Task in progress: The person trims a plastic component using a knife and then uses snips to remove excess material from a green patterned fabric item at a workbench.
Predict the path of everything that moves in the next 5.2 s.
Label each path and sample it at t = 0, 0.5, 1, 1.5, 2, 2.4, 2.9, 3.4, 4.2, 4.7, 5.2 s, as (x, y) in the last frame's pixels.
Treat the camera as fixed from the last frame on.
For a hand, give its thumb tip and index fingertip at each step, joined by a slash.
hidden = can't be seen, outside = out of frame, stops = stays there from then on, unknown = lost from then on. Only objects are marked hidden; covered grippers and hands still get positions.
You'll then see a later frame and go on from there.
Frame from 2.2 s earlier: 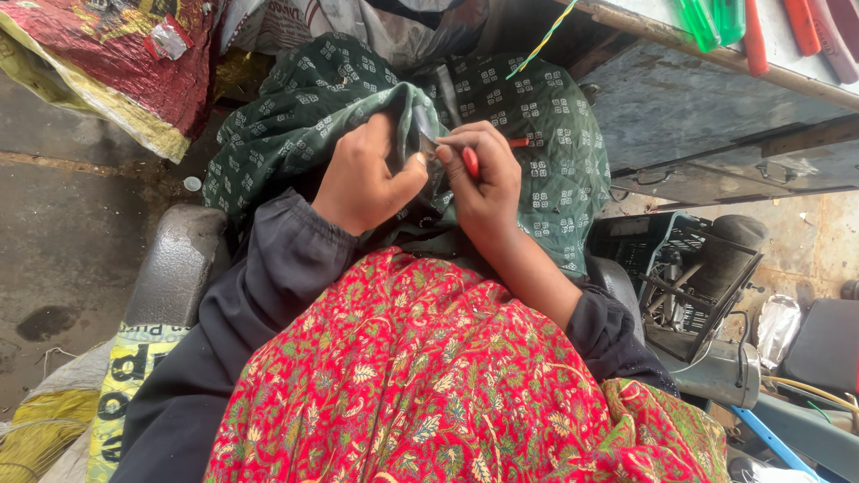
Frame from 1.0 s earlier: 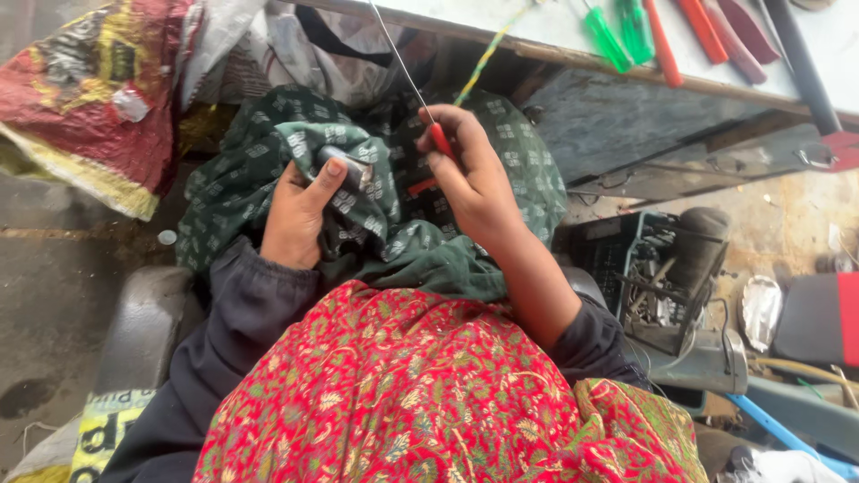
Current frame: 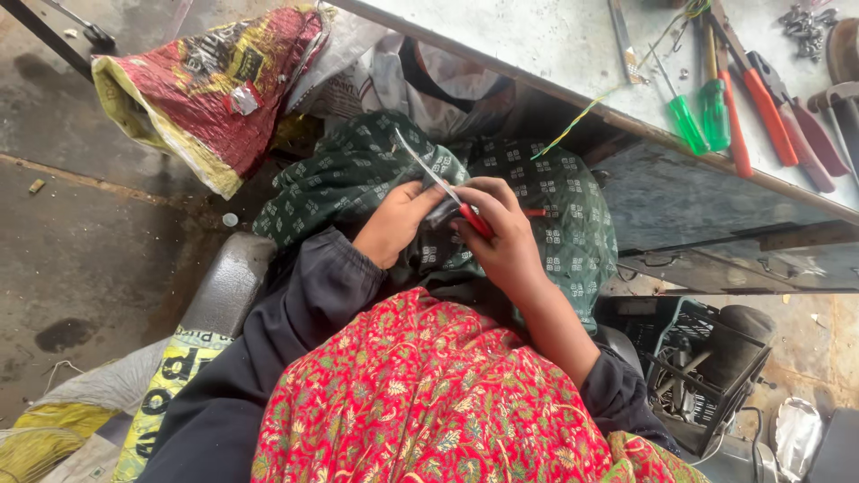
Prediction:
red-handled knife: (448, 190) (504, 159) (468, 181) (472, 153) (460, 165) (411, 199) (413, 221) (399, 200) (381, 186) (405, 190) (396, 206)
small dark plastic component: (443, 211) (467, 180) (450, 172) (454, 177) (410, 159) (365, 147) (336, 145) (361, 161) (366, 169) (372, 172) (370, 181)
left hand: (438, 185)/(454, 196) (441, 194)/(441, 169) (427, 178)/(448, 177) (432, 199)/(447, 180) (379, 154)/(418, 154) (343, 145)/(378, 143) (303, 130)/(348, 122) (322, 145)/(375, 152) (336, 166)/(361, 138) (336, 166)/(370, 140) (340, 162)/(380, 153)
right hand: (455, 225)/(456, 193) (471, 199)/(483, 178) (454, 203)/(465, 163) (459, 194)/(469, 170) (468, 214)/(467, 166) (426, 238)/(428, 212) (437, 252)/(435, 224) (426, 254)/(419, 192) (409, 247)/(401, 186) (431, 255)/(426, 187) (416, 265)/(412, 201)

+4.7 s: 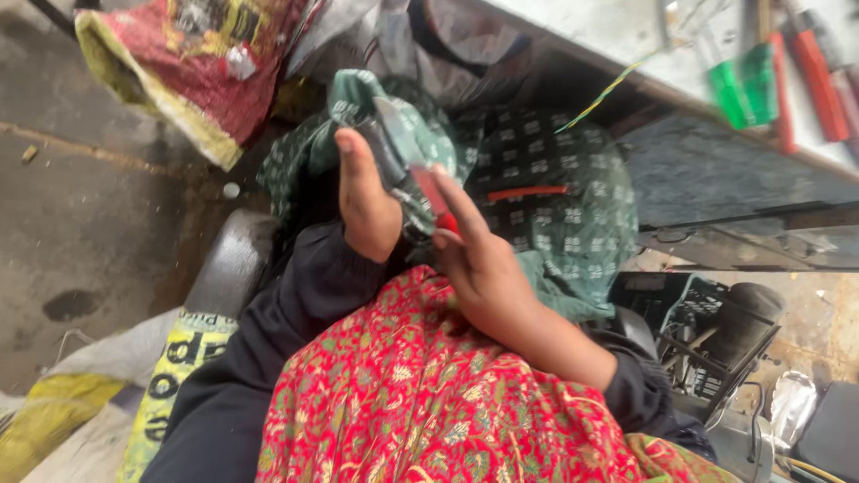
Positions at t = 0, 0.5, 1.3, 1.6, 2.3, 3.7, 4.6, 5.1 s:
red-handled knife: (419, 172) (409, 189) (417, 199) (407, 172) (403, 161) (404, 175) (426, 187) (396, 184)
small dark plastic component: (381, 152) (380, 161) (383, 162) (391, 160) (388, 151) (372, 141) (378, 132) (356, 146)
left hand: (343, 144)/(379, 116) (348, 140)/(390, 131) (356, 147)/(387, 135) (368, 150)/(395, 138) (365, 141)/(398, 136) (341, 132)/(379, 133) (353, 128)/(403, 123) (306, 121)/(373, 117)
right hand: (445, 241)/(442, 169) (429, 252)/(427, 184) (435, 256)/(433, 190) (428, 233)/(426, 167) (426, 229)/(425, 161) (427, 242)/(424, 179) (441, 239)/(432, 177) (433, 263)/(421, 201)

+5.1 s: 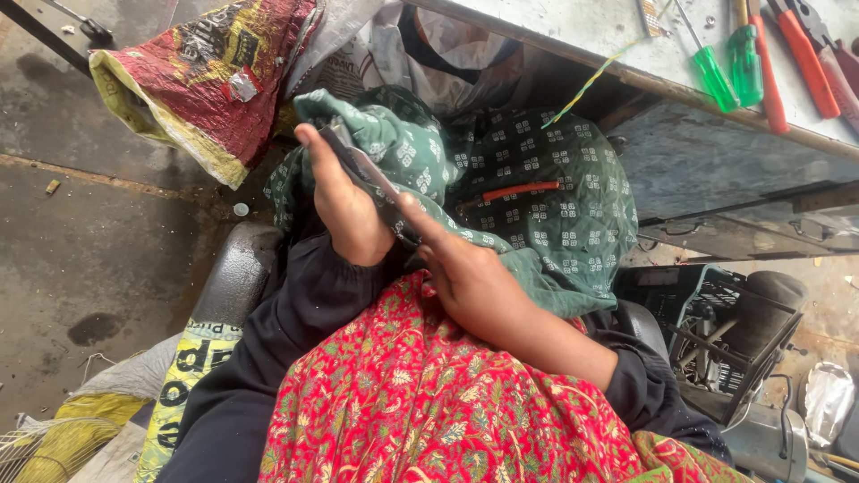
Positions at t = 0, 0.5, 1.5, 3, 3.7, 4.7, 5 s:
red-handled knife: (387, 189) (384, 202) (403, 189) (422, 216) (415, 219) (393, 201) (394, 216)
small dark plastic component: (345, 154) (341, 159) (339, 133) (358, 167) (359, 169) (368, 173) (363, 180)
left hand: (294, 134)/(360, 126) (294, 151)/(355, 132) (308, 133)/(370, 123) (313, 102)/(372, 122) (306, 127)/(363, 122) (328, 149)/(384, 146) (315, 147)/(376, 144)
right hand: (428, 265)/(413, 205) (426, 269)/(412, 205) (434, 252)/(423, 189) (447, 262)/(430, 198) (437, 265)/(422, 205) (415, 256)/(407, 192) (417, 266)/(403, 202)

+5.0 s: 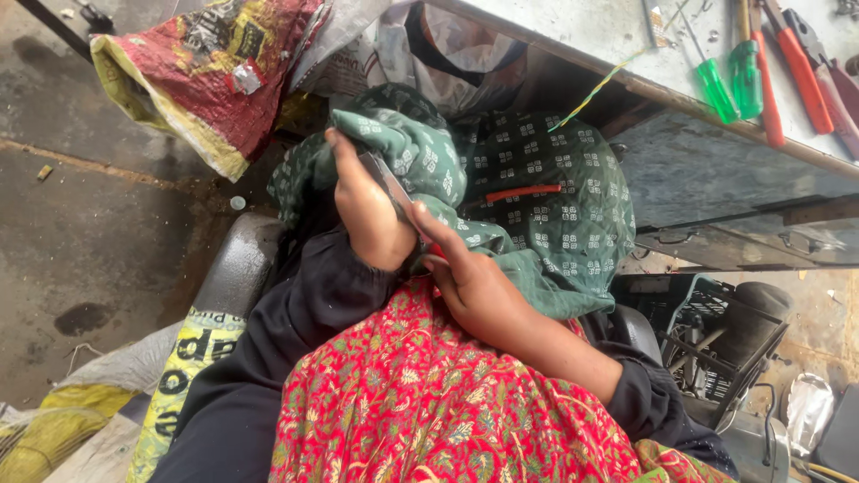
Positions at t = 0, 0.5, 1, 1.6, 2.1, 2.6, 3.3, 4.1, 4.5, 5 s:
red-handled knife: (408, 212) (483, 181) (479, 202) (438, 206) (422, 181) (419, 190) (422, 196) (405, 206) (413, 188) (410, 185)
small dark plastic component: (376, 174) (440, 129) (433, 152) (393, 157) (391, 162) (389, 180) (388, 171) (361, 161) (383, 164) (384, 166)
left hand: (330, 140)/(390, 139) (395, 138)/(416, 94) (412, 148)/(437, 122) (344, 122)/(396, 121) (350, 132)/(398, 140) (348, 158)/(385, 140) (349, 149)/(393, 133) (307, 129)/(371, 125) (331, 133)/(382, 125) (332, 141)/(391, 134)
right hand: (429, 263)/(419, 198) (504, 218)/(484, 165) (505, 232)/(474, 183) (441, 240)/(429, 180) (428, 228)/(425, 168) (423, 236)/(425, 165) (435, 251)/(434, 184) (421, 264)/(415, 195) (421, 234)/(418, 168) (428, 228)/(410, 174)

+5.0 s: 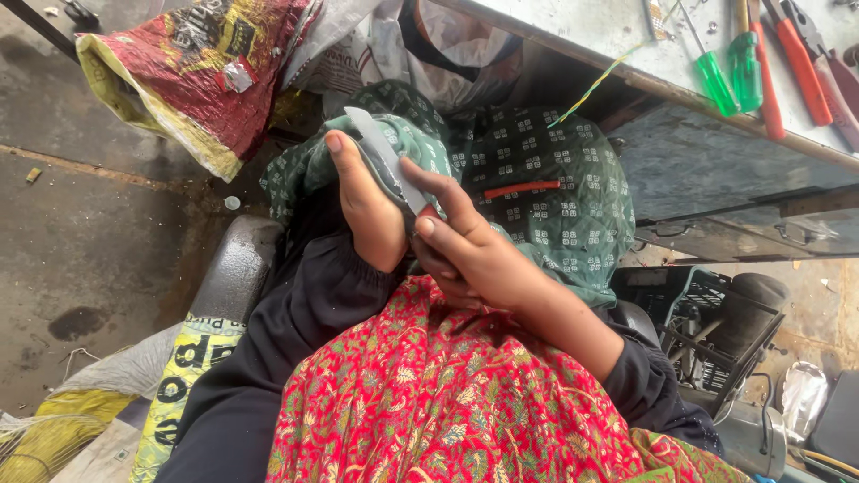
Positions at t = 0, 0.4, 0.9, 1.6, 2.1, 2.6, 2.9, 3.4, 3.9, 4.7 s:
red-handled knife: (405, 185) (422, 189) (443, 206) outside (627, 34) stops
small dark plastic component: (380, 166) (396, 160) (396, 159) (420, 157) (419, 165) (420, 165) (432, 150) (411, 157) (397, 154) (411, 155)
red-handled snips: (505, 189) (505, 189) (505, 189) (505, 189) (505, 189) (505, 189) (505, 189) (505, 189) (505, 189) (546, 185)
left hand: (328, 142)/(386, 134) (352, 129)/(404, 136) (344, 102)/(389, 113) (398, 125)/(420, 119) (403, 137)/(434, 143) (412, 135)/(430, 131) (425, 122)/(446, 126) (401, 126)/(427, 125) (379, 125)/(403, 125) (385, 125)/(412, 130)
right hand: (424, 228)/(405, 174) (433, 228)/(420, 173) (463, 257)/(451, 198) (617, 20)/outside (742, 449)/(744, 437) (700, 99)/(716, 61) (703, 90)/(702, 65) (743, 52)/(766, 42) (729, 64)/(747, 51) (592, 214)/(597, 186)

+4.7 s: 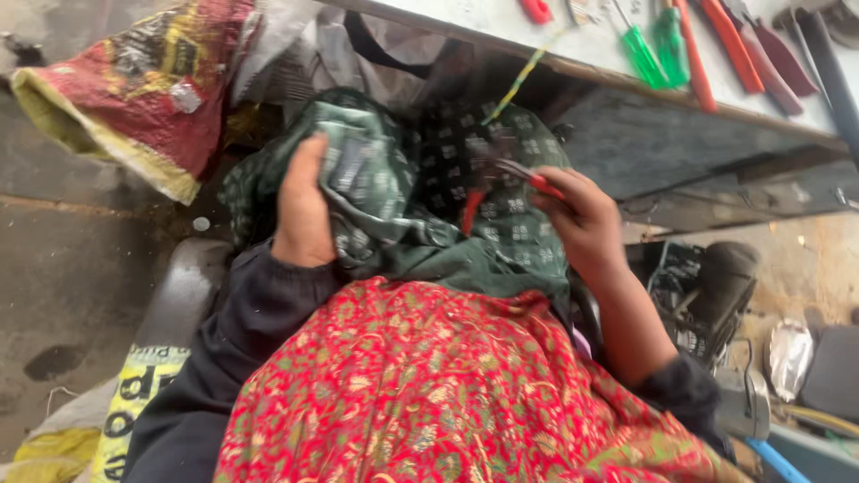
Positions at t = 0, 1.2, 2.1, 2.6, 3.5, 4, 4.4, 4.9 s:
small dark plastic component: (348, 164) (401, 181) (384, 163) (384, 167) (397, 169) (408, 178) (386, 182) (392, 193)
red-handled snips: (494, 176) (445, 222) (447, 200) (442, 207) (455, 199) (454, 204) (445, 217) (439, 236)
left hand: (315, 138)/(345, 138) (406, 189)/(402, 164) (395, 167)/(394, 151) (401, 179)/(394, 143) (404, 185)/(389, 130) (417, 197)/(408, 147) (417, 193)/(397, 162) (411, 208)/(395, 161)
right hand: (537, 199)/(537, 171) (464, 283)/(480, 189) (458, 245)/(474, 167) (462, 255)/(461, 193) (471, 242)/(479, 168) (468, 237)/(475, 170) (455, 253)/(463, 192) (458, 275)/(447, 220)

